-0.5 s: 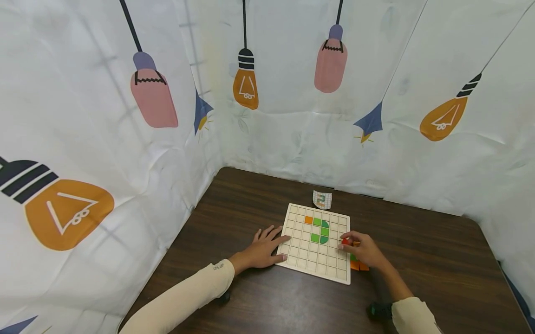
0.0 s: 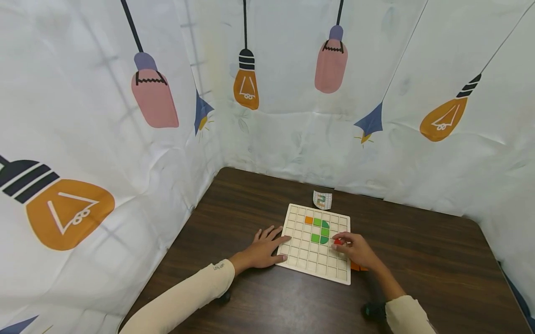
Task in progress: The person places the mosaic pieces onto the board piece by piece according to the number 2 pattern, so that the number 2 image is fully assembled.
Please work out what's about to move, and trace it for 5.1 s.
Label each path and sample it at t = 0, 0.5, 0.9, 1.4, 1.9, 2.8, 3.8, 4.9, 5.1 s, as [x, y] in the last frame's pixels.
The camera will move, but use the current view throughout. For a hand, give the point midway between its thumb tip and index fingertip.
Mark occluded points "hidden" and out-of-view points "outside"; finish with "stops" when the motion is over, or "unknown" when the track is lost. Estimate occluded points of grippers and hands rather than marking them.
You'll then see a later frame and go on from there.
red quarter-circle mosaic tile: [338, 241] [329, 240] [322, 238] [316, 236] [310, 235] stops
right hand: [325, 246] [320, 244] [313, 242] [306, 240] [301, 237] [298, 239] [298, 239] [341, 252] [344, 254]

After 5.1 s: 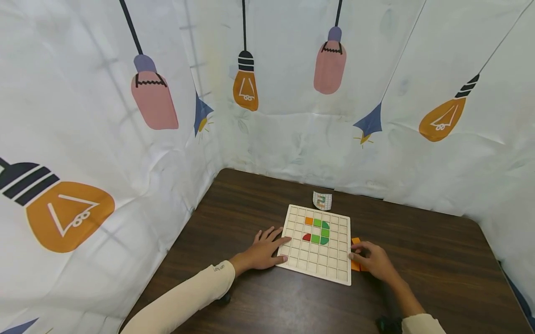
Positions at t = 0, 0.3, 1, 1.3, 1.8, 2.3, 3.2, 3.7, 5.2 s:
light green square mosaic tile: hidden [355, 256] [359, 254] [358, 255] [359, 255] [360, 252] [342, 246] [329, 247] [307, 245]
right hand: [344, 254] [349, 255] [353, 256] [351, 256] [351, 257] [352, 255] [335, 249] [322, 250] [299, 249]

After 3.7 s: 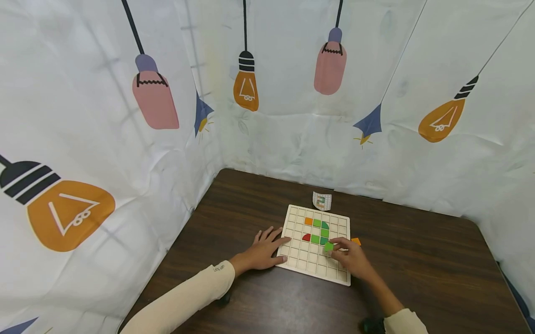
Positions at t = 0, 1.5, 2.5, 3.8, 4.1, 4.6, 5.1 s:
light green square mosaic tile: [329, 247] [307, 245] stops
right hand: [322, 251] [298, 249] [298, 249] [298, 248] [311, 244] [343, 239] [347, 242]

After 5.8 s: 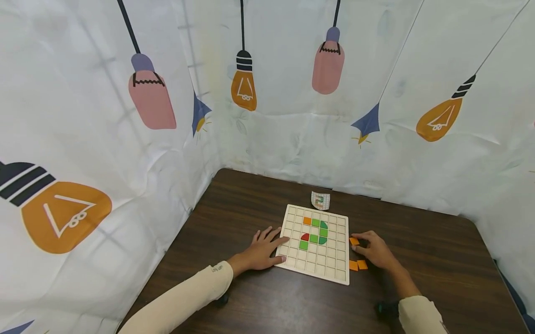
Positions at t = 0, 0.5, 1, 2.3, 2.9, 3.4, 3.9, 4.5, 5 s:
orange square mosaic tile: [354, 241] [354, 241] [355, 243] [345, 241] [322, 247] [313, 249] [306, 253] stops
right hand: [346, 243] [347, 244] [348, 245] [335, 245] [312, 251] [304, 254] [298, 258] stops

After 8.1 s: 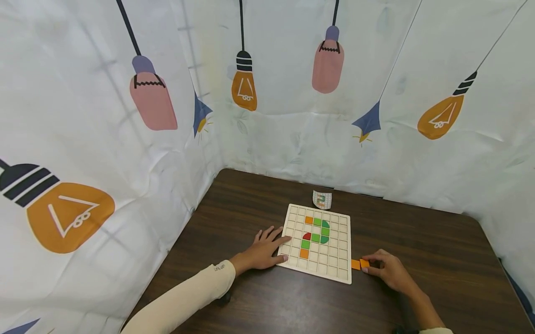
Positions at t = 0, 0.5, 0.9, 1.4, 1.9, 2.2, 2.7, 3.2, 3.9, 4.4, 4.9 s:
orange square mosaic tile: [364, 263] [365, 263] [365, 262] [367, 262] [369, 261] [363, 256] [341, 252] [324, 251] [316, 254] stops
right hand: [357, 267] [358, 267] [357, 266] [357, 266] [356, 262] [351, 259] [335, 255] [316, 255] [307, 259] stops

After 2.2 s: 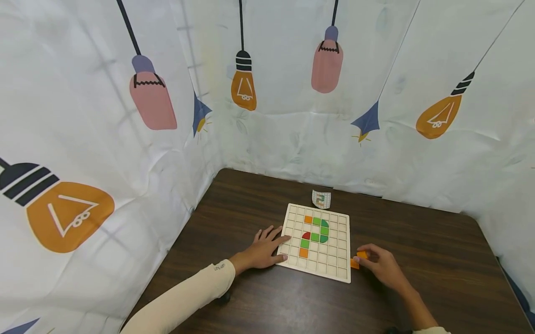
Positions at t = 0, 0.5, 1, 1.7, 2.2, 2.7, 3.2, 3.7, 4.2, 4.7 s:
orange square mosaic tile: [362, 255] [341, 251] [323, 250] [315, 253] stops
right hand: [350, 258] [334, 254] [316, 255] [307, 258] stops

